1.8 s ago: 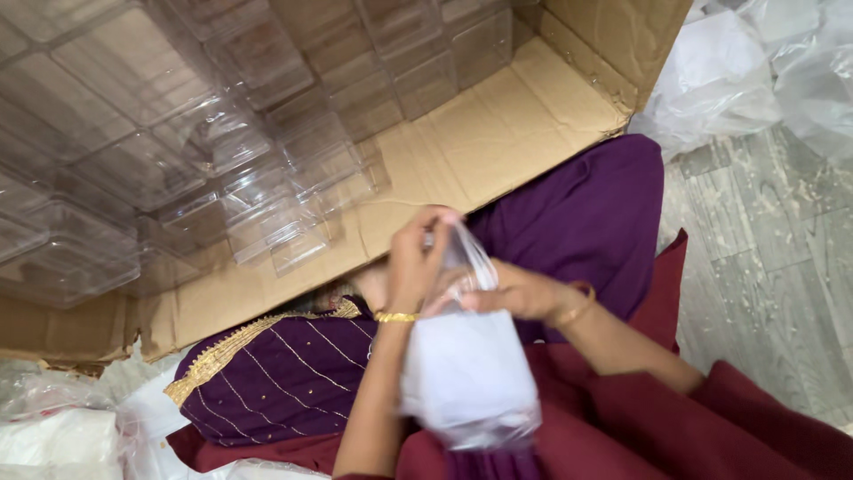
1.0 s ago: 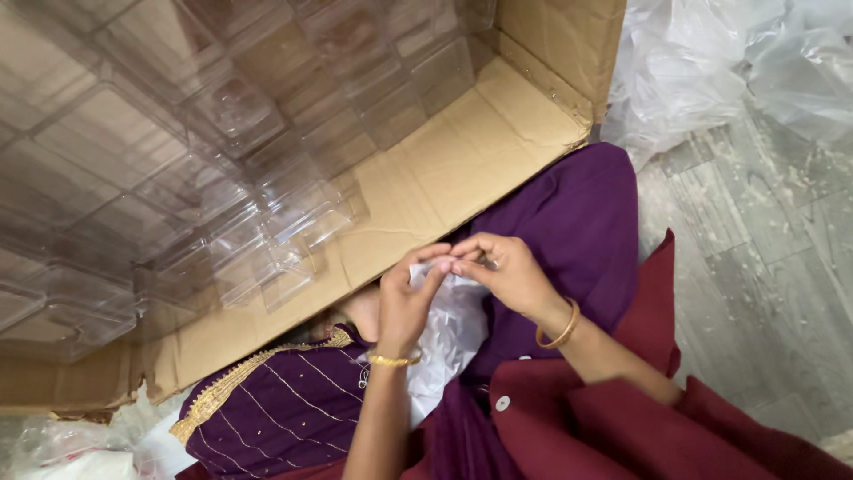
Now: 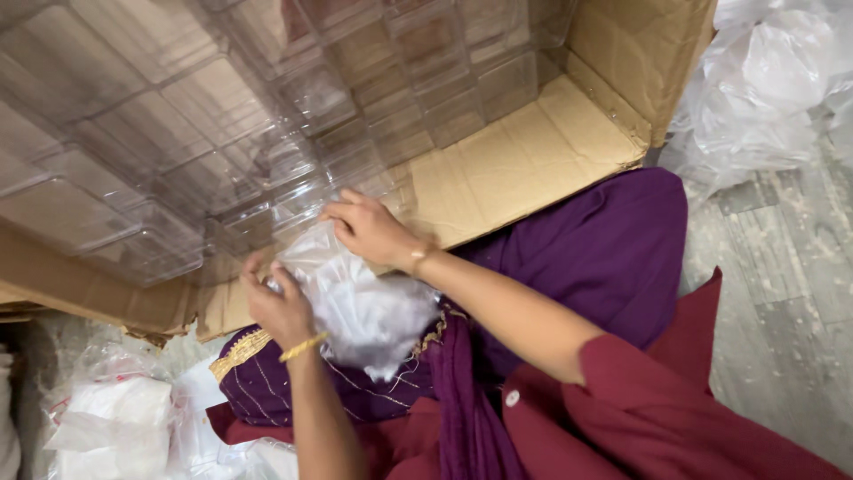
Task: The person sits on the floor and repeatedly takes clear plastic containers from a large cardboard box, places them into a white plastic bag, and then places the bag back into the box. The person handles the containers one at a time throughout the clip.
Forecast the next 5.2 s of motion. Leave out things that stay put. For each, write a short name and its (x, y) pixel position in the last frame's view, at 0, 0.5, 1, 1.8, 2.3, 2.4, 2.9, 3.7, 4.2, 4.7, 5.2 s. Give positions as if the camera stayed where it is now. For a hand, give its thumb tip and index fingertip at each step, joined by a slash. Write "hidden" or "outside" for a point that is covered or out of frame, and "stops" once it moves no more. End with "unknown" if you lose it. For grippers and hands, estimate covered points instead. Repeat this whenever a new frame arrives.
translucent plastic bag: (360, 300) (403, 303) (427, 319) (720, 107) (720, 107) (720, 107) hidden hidden hidden hidden hidden
translucent plastic bag: hidden hidden hidden (464, 305) (451, 300) (448, 305) (401, 256) (437, 367) (751, 114) (707, 92) (707, 92)
translucent plastic bag: hidden hidden hidden hidden hidden hidden hidden hidden (478, 319) (472, 320) (461, 309)
left hand: (288, 262)/(275, 258) (354, 266)/(360, 260) (389, 261)/(397, 258) (462, 254)/(475, 246) (454, 261)/(464, 259) (450, 266)/(460, 275) (347, 214)/(337, 200) (444, 246)/(451, 248) (474, 255)/(485, 239) (474, 262)/(486, 247) (450, 269)/(455, 282)
right hand: (338, 227)/(324, 221) (417, 222)/(410, 218) (442, 239)/(433, 252) (632, 167)/(657, 130) (489, 244)/(480, 240) (491, 244)/(481, 252) (415, 176)/(402, 160) (458, 340)/(440, 332) (849, 155)/(822, 137) (512, 272)/(507, 242) (481, 259)/(477, 264)

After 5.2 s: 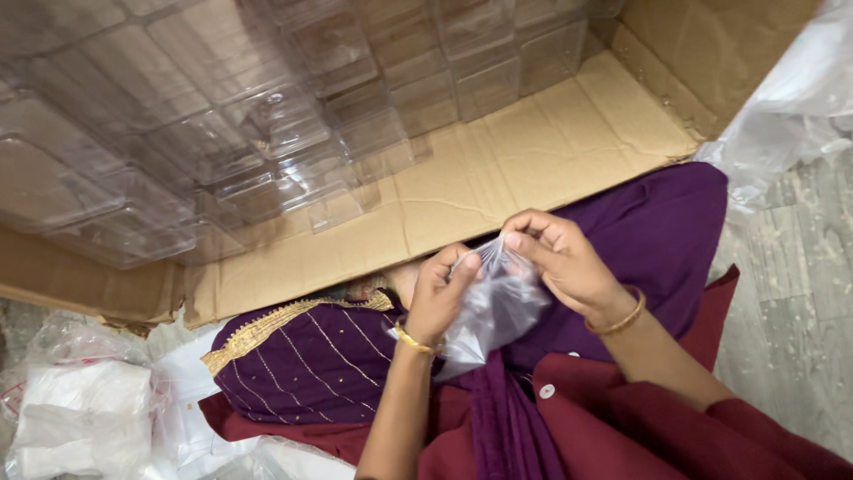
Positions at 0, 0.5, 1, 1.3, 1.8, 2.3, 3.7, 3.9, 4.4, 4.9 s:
translucent plastic bag: (490, 304) (348, 248) (475, 282) (453, 296) (715, 193) (808, 68) stops
translucent plastic bag: hidden hidden hidden hidden (507, 285) (528, 265) (494, 272) (396, 229) (365, 204) (500, 289)
left hand: (475, 258)/(478, 271) (287, 219)/(279, 216) (426, 247)/(436, 241) (415, 240)/(418, 238) (539, 225)/(544, 208) (527, 190)/(553, 186) (414, 256)/(412, 263) (324, 180)/(320, 170) (310, 188)/(305, 159) (428, 226)/(440, 221)
right hand: (509, 249)/(502, 254) (356, 174)/(340, 160) (507, 223)/(498, 222) (501, 217)/(494, 213) (801, 190)/(758, 154) (579, 221)/(612, 167) (556, 235)/(550, 255) (413, 147)/(406, 137) (386, 157)/(355, 112) (512, 211)/(504, 207)

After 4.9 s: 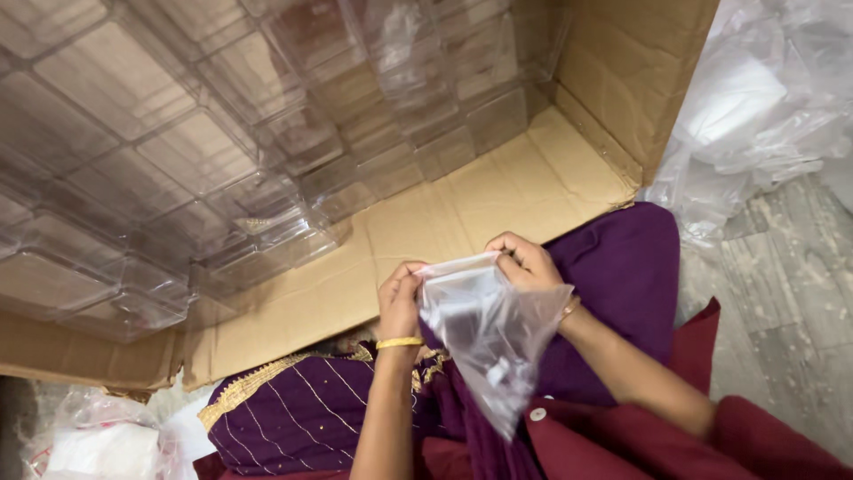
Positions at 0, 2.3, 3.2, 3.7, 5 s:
clear plastic container: hidden hidden (277, 129) (409, 195) (420, 194)
clear plastic container: hidden outside outside outside (255, 317)
left hand: (419, 274)/(430, 269) (112, 209)/outside (93, 162)/outside (123, 175)/outside (307, 308)/(281, 271)

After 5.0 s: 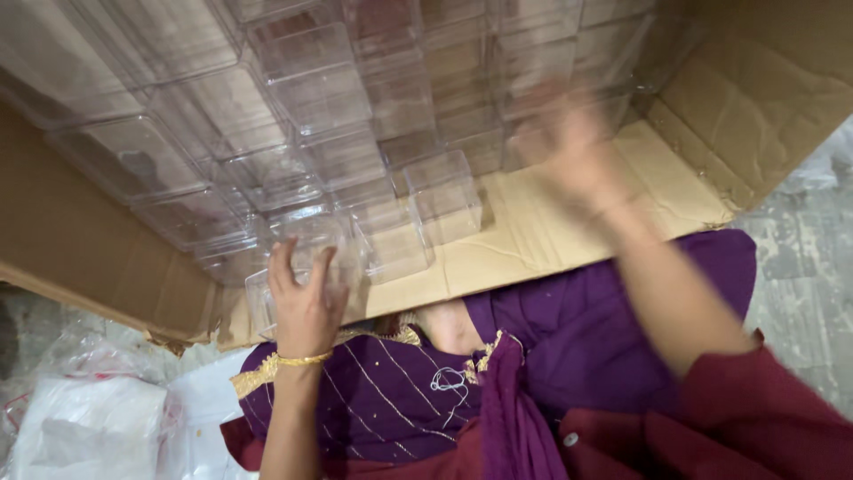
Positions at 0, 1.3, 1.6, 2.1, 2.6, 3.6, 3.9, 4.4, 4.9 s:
clear plastic container: hidden (650, 28) (644, 39) (554, 239) (500, 197) (512, 192) stops
clear plastic lid: hidden (668, 272) (668, 272) (668, 272) (668, 272) (532, 308) (550, 320) (545, 342) (544, 351)
clear plastic container base: hidden hidden hidden hidden hidden (650, 291) (579, 315) (572, 341) (569, 351)
left hand: (345, 286)/(329, 242) (481, 144)/(462, 101) (518, 181)/(510, 148) (547, 253)/(524, 204) (495, 193)/(484, 161) (489, 286)/(507, 266) (507, 289)/(532, 264) (529, 304)/(549, 287) (535, 315)/(550, 295)
right hand: (531, 148)/(538, 108) (625, 45)/(649, 9) (622, 53)/(644, 8) (554, 289)/(576, 212) (543, 169)/(560, 122) (667, 272)/(679, 244) (571, 362)/(580, 320) (579, 401)/(590, 279) (570, 419)/(583, 291)

